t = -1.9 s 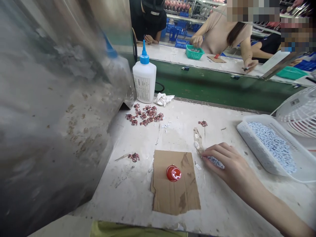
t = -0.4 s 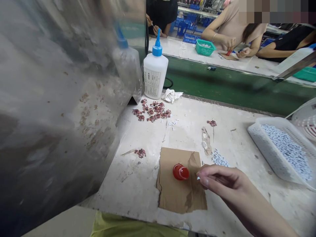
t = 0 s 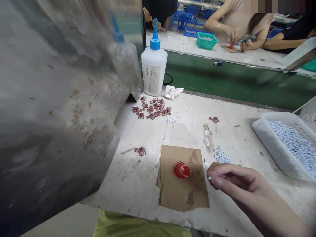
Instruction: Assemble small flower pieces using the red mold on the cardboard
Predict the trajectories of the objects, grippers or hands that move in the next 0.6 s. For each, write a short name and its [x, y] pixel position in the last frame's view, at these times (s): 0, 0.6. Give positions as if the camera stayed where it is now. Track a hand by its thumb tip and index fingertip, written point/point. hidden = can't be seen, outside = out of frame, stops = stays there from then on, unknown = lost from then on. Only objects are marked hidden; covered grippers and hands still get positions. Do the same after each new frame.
tiny white and blue piece: [209, 178] [200, 191]
right hand: [207, 175]/[206, 182] [202, 192]/[201, 195]

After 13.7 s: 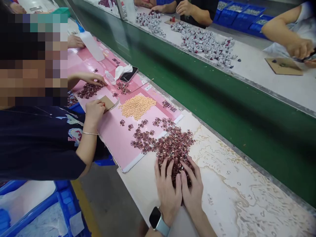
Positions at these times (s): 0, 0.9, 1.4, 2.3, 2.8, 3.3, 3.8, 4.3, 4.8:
handful of dark red flower pieces: [177, 170] [211, 199] outside hidden hidden hidden hidden hidden hidden
handful of dark red flower pieces: hidden [186, 142] [186, 142] [186, 142] [186, 142] [186, 142] [185, 147] [185, 166] [184, 163]
left hand: [175, 174]/[175, 160] [218, 200]/[230, 197] unknown
right hand: [184, 172]/[181, 163] [232, 201]/[216, 190] unknown

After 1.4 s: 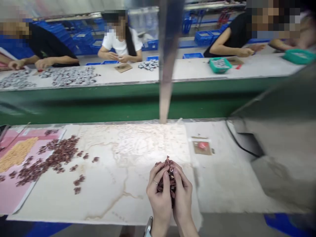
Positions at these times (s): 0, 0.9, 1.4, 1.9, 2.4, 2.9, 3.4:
handful of dark red flower pieces: [63, 151] [63, 151] [63, 151] [63, 151] [64, 154] [62, 166] [58, 164]

